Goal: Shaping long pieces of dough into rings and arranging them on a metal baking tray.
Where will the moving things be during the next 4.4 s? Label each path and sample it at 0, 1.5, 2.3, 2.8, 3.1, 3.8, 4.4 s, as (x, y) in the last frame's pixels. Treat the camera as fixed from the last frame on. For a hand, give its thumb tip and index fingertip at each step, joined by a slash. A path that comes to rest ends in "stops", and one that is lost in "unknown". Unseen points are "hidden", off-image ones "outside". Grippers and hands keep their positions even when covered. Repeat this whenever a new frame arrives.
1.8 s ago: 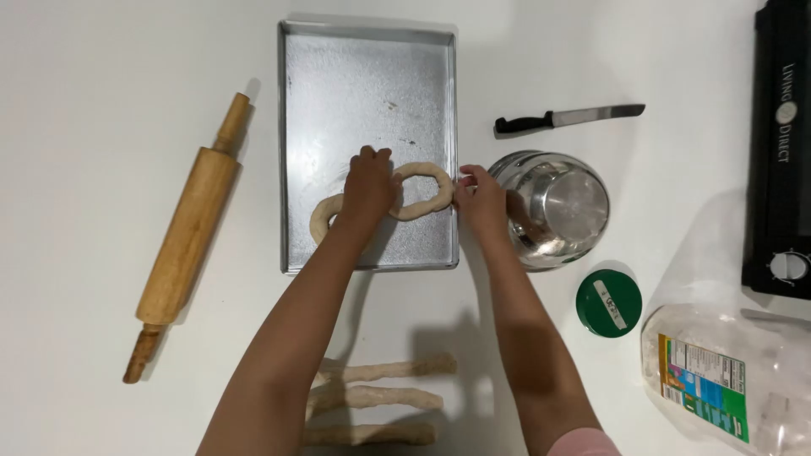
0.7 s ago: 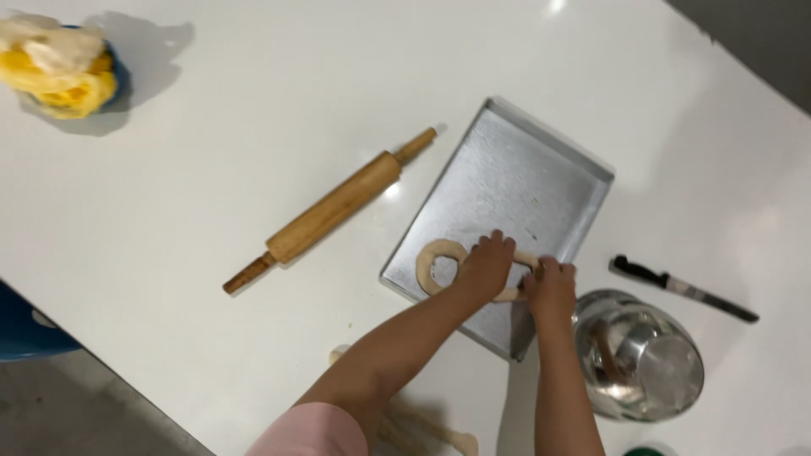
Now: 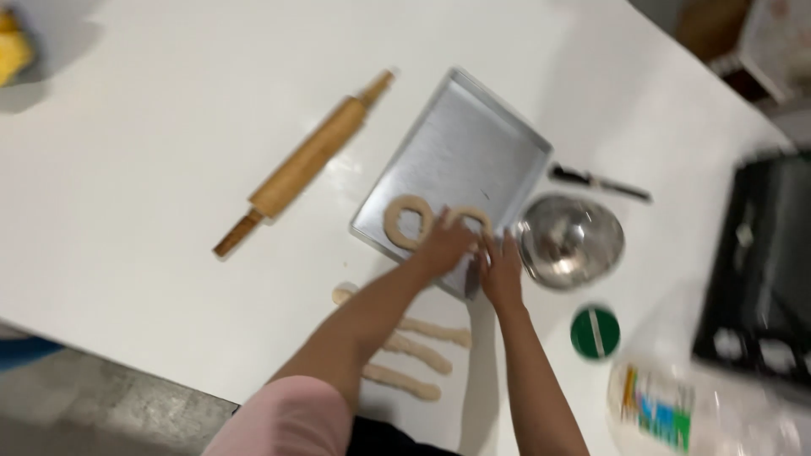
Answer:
left hand: (463, 248)/(473, 235) outside outside outside outside outside outside
right hand: (480, 258)/(483, 240) (282, 217)/(295, 216) (191, 228)/(199, 232) outside outside outside/(1, 70) outside

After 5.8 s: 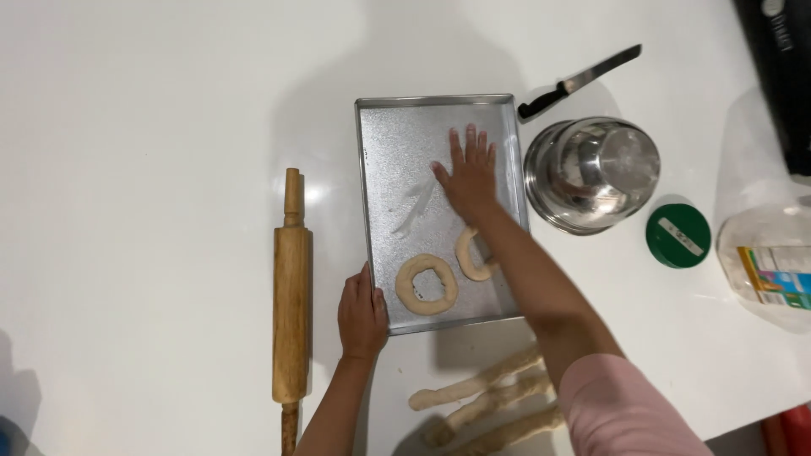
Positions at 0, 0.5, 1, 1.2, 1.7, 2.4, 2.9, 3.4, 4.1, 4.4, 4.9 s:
metal baking tray: (444, 213) (429, 209) (425, 209) (427, 209) (432, 220) stops
dough ring: (476, 255) (476, 255) (476, 255) (481, 250) (488, 253) (505, 285) (485, 288) stops
dough ring: (426, 284) (426, 284) (426, 284) (426, 284) (426, 284) (426, 284) (426, 284) (426, 284) (427, 305) (421, 308) (417, 304)
left hand: (373, 289)/(363, 263) (379, 293)/(366, 265) (378, 300)/(365, 274) (379, 304)/(368, 277) (467, 261)/(466, 236) (497, 278)/(498, 259) (482, 272)/(483, 259) (487, 272)/(485, 266) (417, 302)/(427, 280) (416, 299)/(423, 287) (409, 302)/(403, 293)
right hand: (426, 170)/(439, 134) (408, 152)/(428, 112) (427, 184)/(414, 161) (478, 239)/(468, 214) (513, 255)/(527, 229) (530, 291)/(536, 271) (502, 288)/(510, 263) (504, 280)/(507, 257) (454, 321)/(462, 300) (439, 317)/(447, 300) (425, 299)/(421, 281)

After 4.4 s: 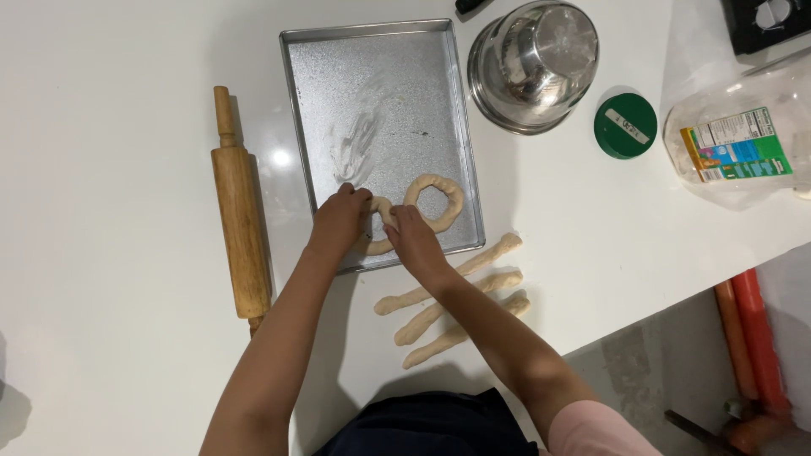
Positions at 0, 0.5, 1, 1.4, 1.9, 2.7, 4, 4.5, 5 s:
long dough strip: (450, 276) (450, 276) (450, 276) (459, 283) (494, 305) (502, 290) (607, 282) (615, 285) (661, 273)
left hand: (364, 214)/(369, 202) (357, 218)/(350, 210) (387, 219)/(376, 183) (399, 311)/(402, 298) (438, 310)/(437, 301) (421, 285)/(402, 282) (561, 253)/(555, 242) (565, 229)/(562, 207) (644, 268)/(630, 237)
right hand: (385, 227)/(392, 210) (370, 212)/(363, 194) (499, 195)/(497, 185) (499, 264)/(498, 242) (540, 295)/(542, 279) (565, 258)/(560, 247) (609, 262)/(610, 243) (633, 236)/(631, 218) (647, 263)/(642, 241)

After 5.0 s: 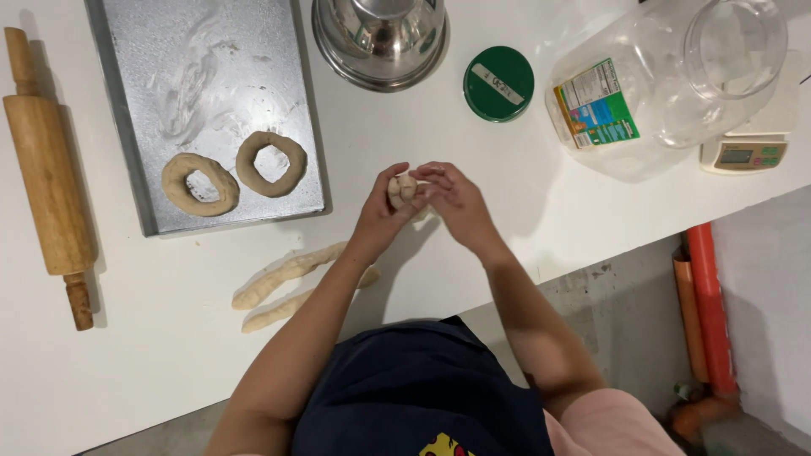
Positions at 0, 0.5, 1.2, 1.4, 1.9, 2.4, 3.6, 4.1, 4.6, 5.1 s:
long dough strip: (408, 194) (406, 190) (432, 201) (430, 189) (437, 177) (439, 181) (459, 192) (449, 179) (440, 185) (451, 193)
left hand: (421, 199)/(410, 168) (392, 166)/(389, 146) (424, 228)/(418, 193) (421, 204)/(415, 174) (426, 194)/(430, 168) (425, 190)/(431, 185) (457, 197)/(461, 190) (395, 180)/(400, 169) (426, 166)/(416, 198) (431, 180)/(422, 184)
right hand: (428, 194)/(421, 171) (418, 219)/(418, 201) (430, 223)/(440, 191) (427, 198)/(435, 165) (446, 195)/(441, 170) (456, 192)/(455, 175) (483, 205)/(488, 201) (492, 194)/(485, 185) (425, 216)/(423, 193) (469, 193)/(470, 192)

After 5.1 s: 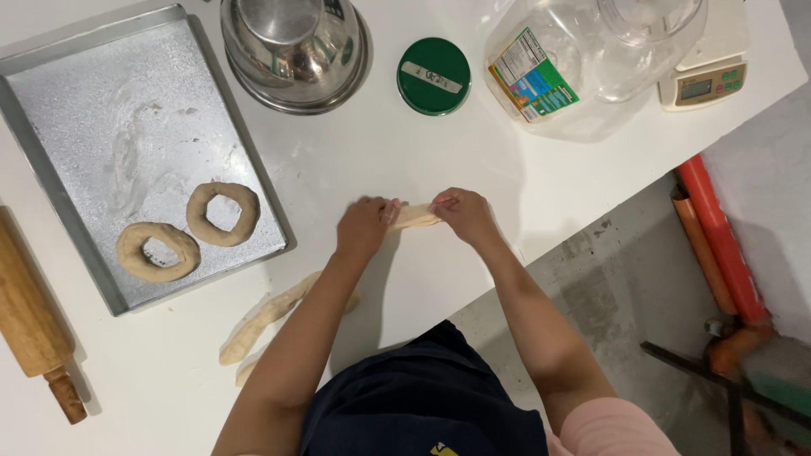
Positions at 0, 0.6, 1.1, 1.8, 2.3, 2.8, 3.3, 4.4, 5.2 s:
long dough strip: (413, 215) (407, 223) (407, 216) (412, 220) (403, 213) (412, 215) (428, 209) (422, 192) (409, 198)
left hand: (392, 205)/(387, 209) (410, 225)/(392, 195) (407, 247)/(401, 212) (410, 254)/(410, 220) (389, 197)/(374, 166) (406, 207)/(394, 177) (431, 190)/(416, 163) (399, 162)/(381, 132) (395, 184)/(378, 155)
right hand: (434, 209)/(436, 206) (401, 228)/(409, 192) (416, 239)/(423, 206) (423, 244)/(430, 212) (393, 200)/(405, 170) (414, 210)/(425, 179) (432, 188)/(448, 156) (450, 165)/(474, 138) (415, 188)/(431, 155)

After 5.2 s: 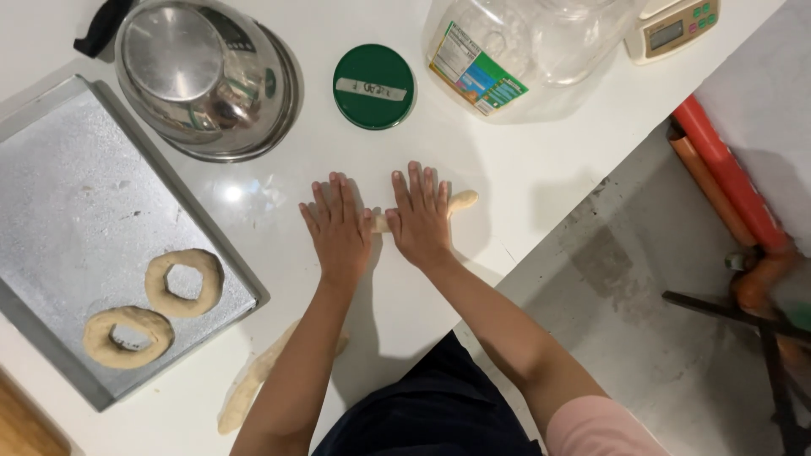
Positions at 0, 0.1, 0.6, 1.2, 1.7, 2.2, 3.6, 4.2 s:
long dough strip: (385, 220) (388, 215) (414, 229) (412, 224) (406, 233) (436, 228) (436, 221) (430, 215)
left hand: (367, 209)/(343, 180) (375, 199)/(355, 169) (417, 244)/(409, 213) (398, 221)/(389, 184) (353, 254)/(354, 237) (423, 244)/(414, 235) (428, 224)/(426, 221) (430, 217)/(423, 212)
right hand: (390, 208)/(400, 170) (389, 194)/(397, 157) (422, 229)/(425, 196) (430, 206)/(440, 171) (377, 233)/(384, 196) (391, 254)/(398, 217) (395, 259)/(397, 252) (447, 209)/(416, 206)

